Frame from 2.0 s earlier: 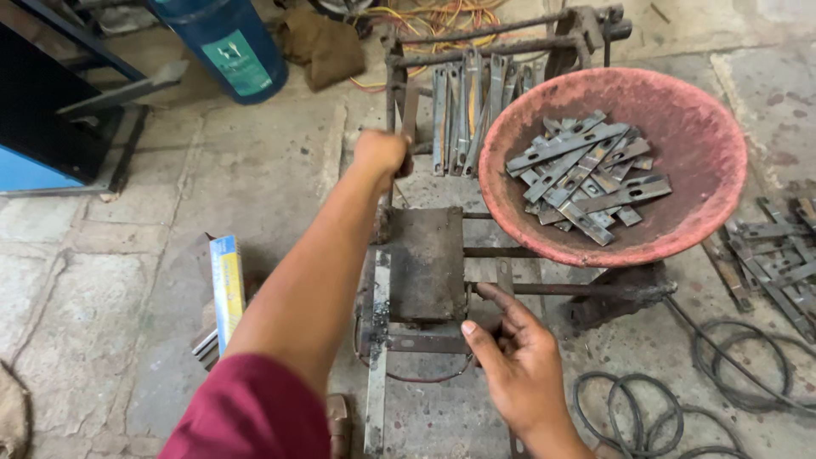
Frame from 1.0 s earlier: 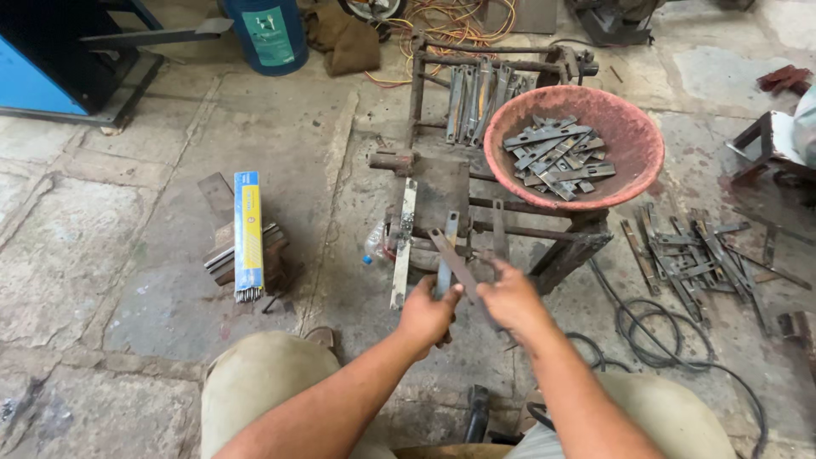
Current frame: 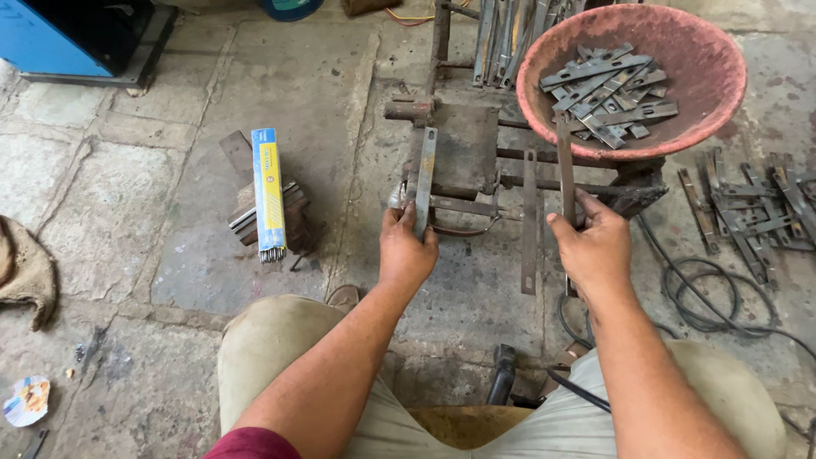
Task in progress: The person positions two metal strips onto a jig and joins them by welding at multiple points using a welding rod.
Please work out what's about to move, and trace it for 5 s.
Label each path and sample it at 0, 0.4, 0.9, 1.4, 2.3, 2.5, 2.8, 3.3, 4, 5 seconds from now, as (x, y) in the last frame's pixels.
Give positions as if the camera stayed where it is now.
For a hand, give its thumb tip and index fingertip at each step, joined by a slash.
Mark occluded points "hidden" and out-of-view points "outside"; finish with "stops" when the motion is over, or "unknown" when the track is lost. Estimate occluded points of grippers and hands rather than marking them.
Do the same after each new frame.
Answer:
rusty brown slotted metal strip: (567, 201) (561, 199) (561, 199) (558, 211) (528, 218) (528, 217) (528, 218) (528, 219) (525, 219) (532, 221)
grey slotted metal strip with rust streak: (425, 186) (425, 187) (425, 202) (420, 196) (429, 201) stops
left hand: (428, 228)/(410, 202) (431, 229)/(409, 199) (431, 284)/(396, 274) (421, 272)/(397, 268) (420, 244)/(385, 248) (416, 238)/(387, 241) (417, 236)/(390, 238) (416, 234)/(390, 232) (417, 234)/(390, 230) (418, 229)/(392, 225)
right hand: (549, 217)/(560, 192) (547, 218)/(560, 191) (543, 219)/(553, 193) (546, 224)/(555, 211) (518, 236)/(538, 215) (516, 237)/(538, 216) (518, 237)/(537, 218) (517, 236)/(535, 218) (515, 234)/(534, 218) (519, 253)/(550, 214)

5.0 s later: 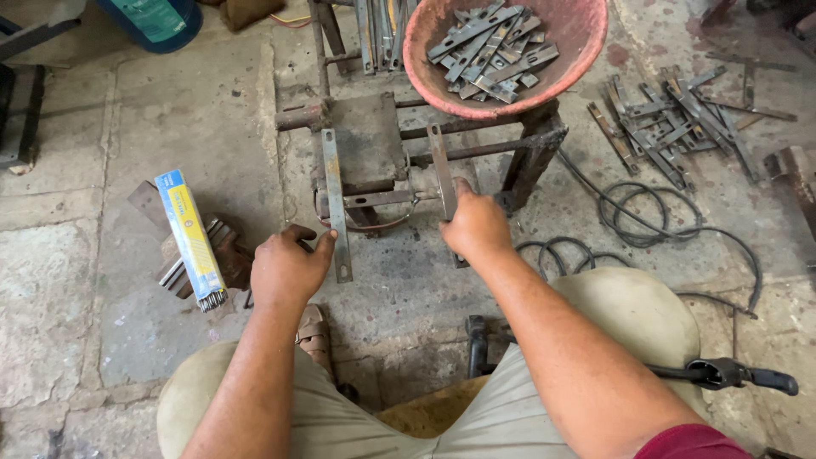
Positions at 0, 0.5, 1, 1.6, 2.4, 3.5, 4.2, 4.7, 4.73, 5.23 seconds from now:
grey slotted metal strip with pale cross marks: hidden hidden (498, 71) (390, 170) (389, 192) (395, 203) (381, 202) stops
left hand: (333, 235)/(309, 237) (339, 215)/(320, 215) (344, 210)/(332, 210) (379, 215)/(391, 198) (373, 204)/(386, 180) (372, 215)/(370, 169) (340, 206)/(363, 158) stops
right hand: (442, 227)/(461, 180) (462, 139)/(486, 108) (500, 97)/(500, 79) (456, 184)/(457, 158) (508, 148)/(514, 132) (482, 157)/(492, 133) (434, 214)/(409, 166) stops

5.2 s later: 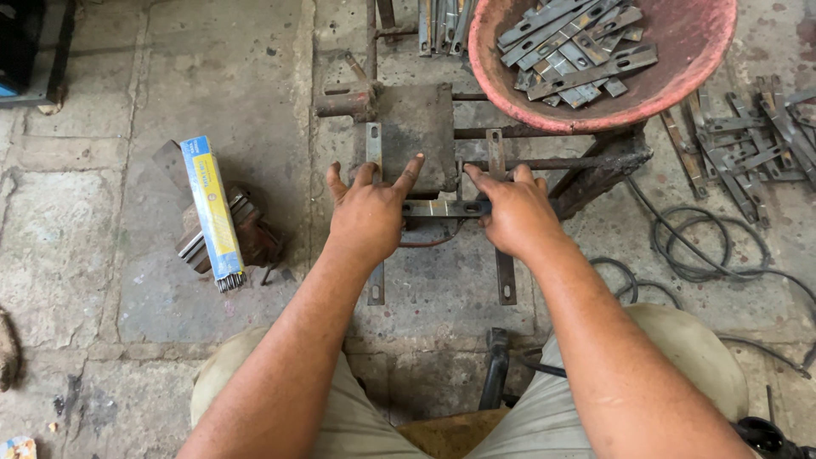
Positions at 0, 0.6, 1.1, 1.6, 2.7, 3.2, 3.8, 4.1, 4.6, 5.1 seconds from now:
black welding electrode holder with rod: (769, 439) (769, 439) (769, 439) (789, 437) (560, 261) (558, 260) (563, 265) (559, 261) (550, 264) (545, 258)
left hand: (383, 209)/(418, 156) (404, 226)/(425, 163) (437, 235)/(438, 203) (439, 239)/(438, 211) (430, 235)/(433, 197) (436, 238)/(434, 202) (440, 232)/(433, 196) (437, 222)/(437, 199) (436, 234)/(434, 199) (447, 242)/(433, 203)
right hand: (487, 224)/(469, 167) (478, 222)/(469, 146) (742, 247)/(786, 207) outside (522, 282)/(564, 241) (519, 278)/(566, 232) (523, 281)/(550, 245) (521, 277)/(546, 247) (513, 283)/(566, 232) (511, 284)/(565, 230)

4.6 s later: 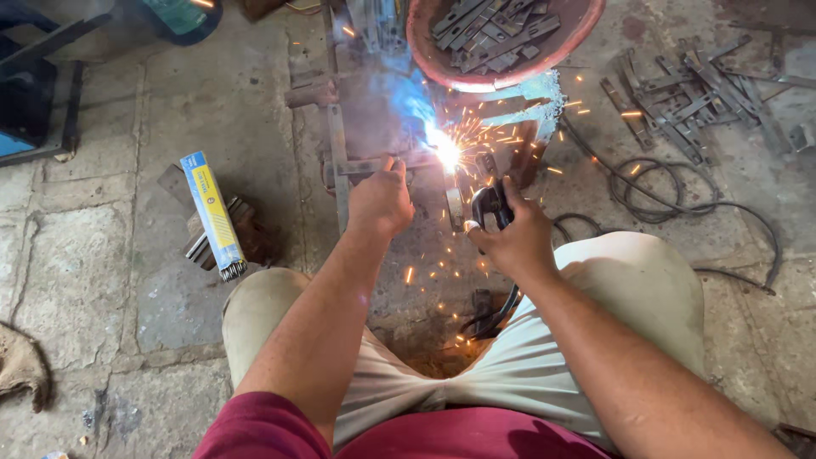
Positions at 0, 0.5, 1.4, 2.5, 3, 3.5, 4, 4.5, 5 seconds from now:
black welding electrode holder with rod: (492, 200) (491, 201) (518, 164) (311, 233) (313, 236) (303, 225) (310, 226) (303, 225) (418, 141)
left hand: (403, 202)/(397, 173) (413, 207)/(397, 175) (409, 206)/(403, 160) (434, 212)/(428, 172) (435, 213)/(428, 174) (437, 216)/(429, 176) (437, 216)/(429, 177) (439, 216)/(431, 176) (430, 212)/(418, 170)
right hand: (467, 226)/(505, 177) (469, 231)/(508, 180) (541, 168)/(532, 163) (348, 242)/(343, 209) (347, 245)/(349, 220) (348, 236)/(340, 207) (348, 235)/(349, 205) (344, 232)/(345, 206) (502, 133)/(493, 95)

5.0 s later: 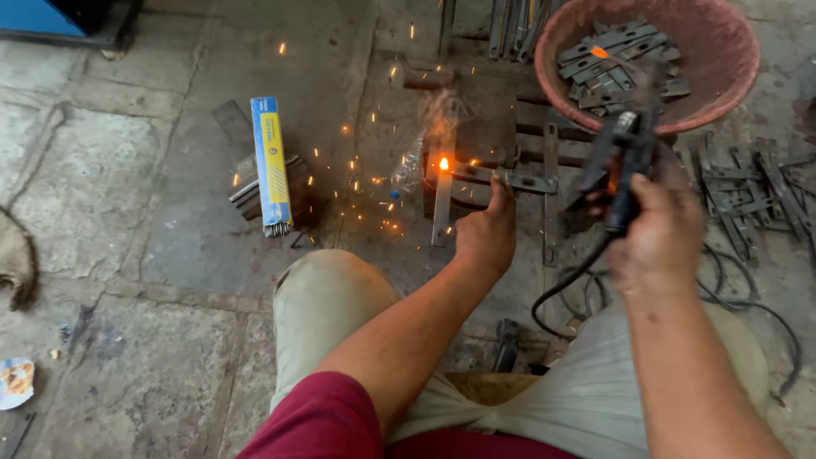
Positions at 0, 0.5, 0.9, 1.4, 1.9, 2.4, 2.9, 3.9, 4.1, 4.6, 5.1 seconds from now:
rusty brown slotted metal strip: (551, 195) (551, 195) (560, 193) (507, 90) (474, 91) (482, 95) (482, 104) (482, 108) (478, 107) (392, 138) (393, 158)
grey slotted metal strip with rust streak: (444, 179) (444, 179) (449, 176) (491, 170) (505, 160) (508, 171) (512, 172) (512, 174) (510, 176) (491, 168) (500, 159)
grey slotted metal strip with pale cross marks: (501, 179) (501, 179) (514, 182) (508, 118) (496, 121) (501, 122) (502, 121) (500, 123) (497, 121) (442, 147) (453, 155)
black welding electrode holder with rod: (625, 168) (669, 198) (678, 201) (614, 178) (536, 190) (528, 200) (526, 202) (527, 203) (527, 202) (545, 176) (440, 188)
left hand: (499, 229)/(500, 185) (548, 243)/(529, 229) (554, 251)/(534, 241) (482, 130)/(485, 136) (452, 135)/(463, 144) (463, 145)/(476, 147) (466, 146)/(480, 148) (467, 148)/(478, 149) (463, 145)/(476, 150) (381, 190)/(376, 204) (404, 225)/(395, 210)
right hand: (640, 180)/(639, 141) (707, 174)/(661, 188) (706, 175)/(670, 192) (588, 197)/(617, 171) (514, 231)/(549, 177) (504, 239)/(539, 185) (505, 243)/(540, 188) (503, 243)/(543, 187) (503, 245)/(542, 189) (525, 196)/(545, 172) (423, 226)/(454, 175)

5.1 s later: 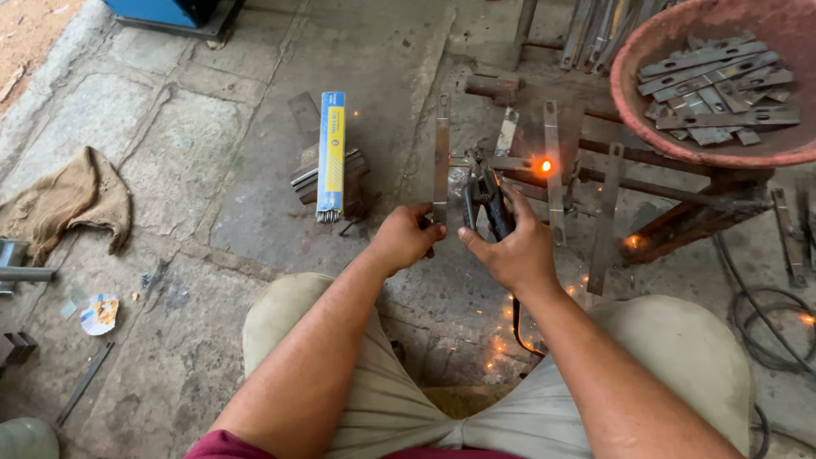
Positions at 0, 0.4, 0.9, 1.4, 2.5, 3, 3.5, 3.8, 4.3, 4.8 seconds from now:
rusty brown slotted metal strip: (441, 162) (439, 174) (442, 175) (444, 175) (449, 164) (442, 152) (428, 141) (426, 113) outside outside
grey slotted metal strip with rust streak: (555, 172) (553, 170) (556, 168) (557, 171) (560, 171) (552, 171) (508, 163) (494, 173) outside hidden
grey slotted metal strip with pale cross marks: (502, 164) (502, 162) (504, 160) (504, 161) (513, 159) (491, 161) (456, 151) (449, 135) outside hidden
black welding electrode holder with rod: (485, 198) (482, 196) (483, 197) (484, 204) (502, 193) (722, 276) outside outside outside outside
left hand: (445, 229)/(439, 213) (447, 227)/(454, 212) (450, 225)/(443, 215) (450, 229)/(440, 204) (449, 229)/(446, 219) (437, 208)/(428, 223) (396, 193)/(395, 198) (375, 151)/(376, 157) outside (608, 264)/(603, 247)
right hand: (462, 234)/(501, 185) (457, 229)/(496, 181) (457, 230)/(493, 185) (460, 235)/(497, 184) (472, 220)/(518, 171) (767, 281)/(714, 278) outside outside outside outside

